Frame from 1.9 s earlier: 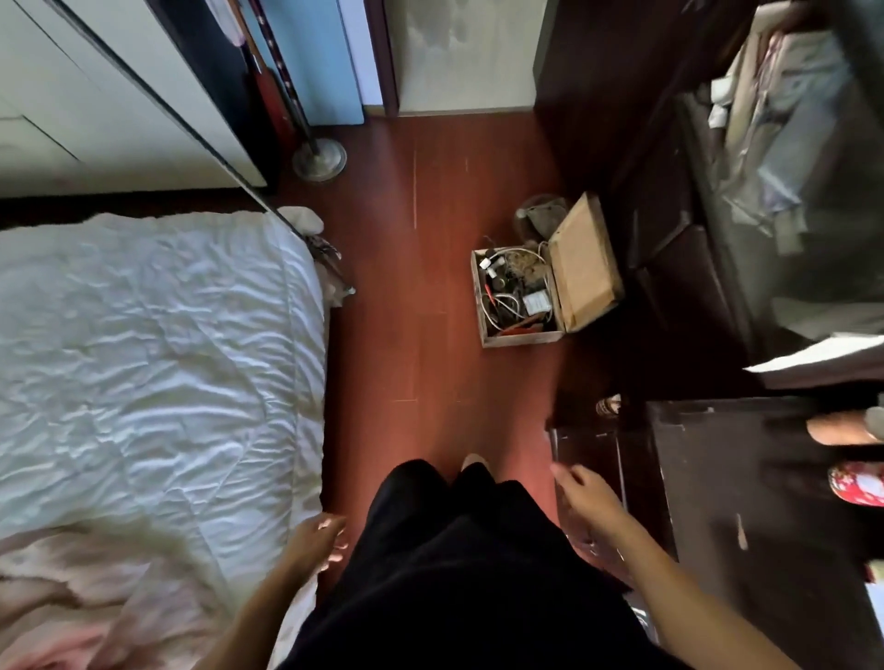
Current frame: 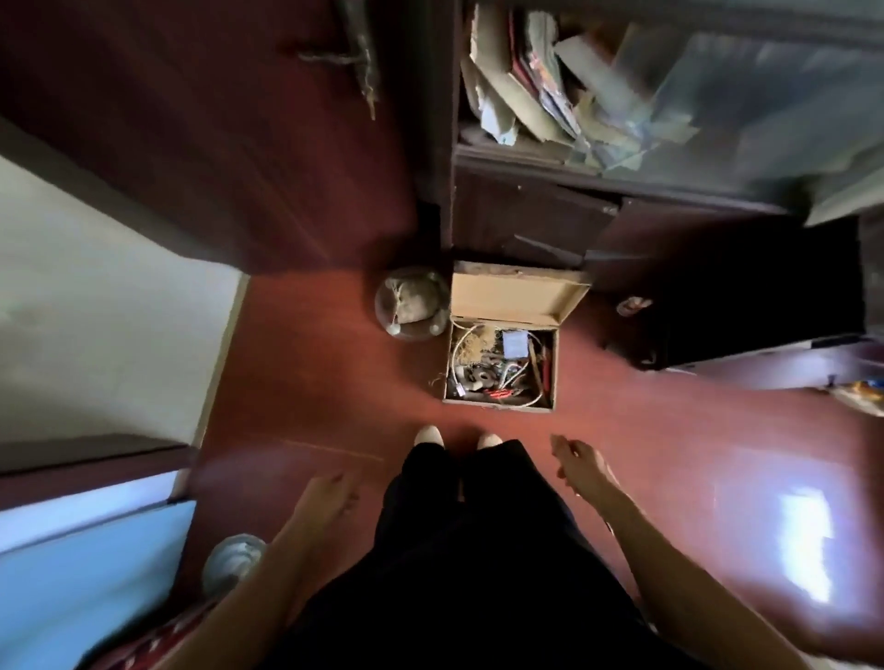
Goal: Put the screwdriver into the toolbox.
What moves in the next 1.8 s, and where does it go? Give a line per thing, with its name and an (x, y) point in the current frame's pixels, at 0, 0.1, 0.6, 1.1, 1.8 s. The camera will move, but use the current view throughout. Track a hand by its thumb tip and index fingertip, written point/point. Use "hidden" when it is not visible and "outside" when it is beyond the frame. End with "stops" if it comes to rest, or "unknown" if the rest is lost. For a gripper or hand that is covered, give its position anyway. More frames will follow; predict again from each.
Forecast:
small red-handled screwdriver: hidden (572, 465) (553, 461) (492, 383) (474, 377)
left hand: (351, 485)/(360, 499) (373, 454)/(380, 462) (417, 453)/(420, 458) (431, 428)/(431, 433) (416, 428)/(418, 428)
right hand: (555, 438)/(555, 469) (573, 462)/(563, 487) (550, 457)/(556, 473) (492, 383)/(494, 386) (475, 379)/(475, 375)

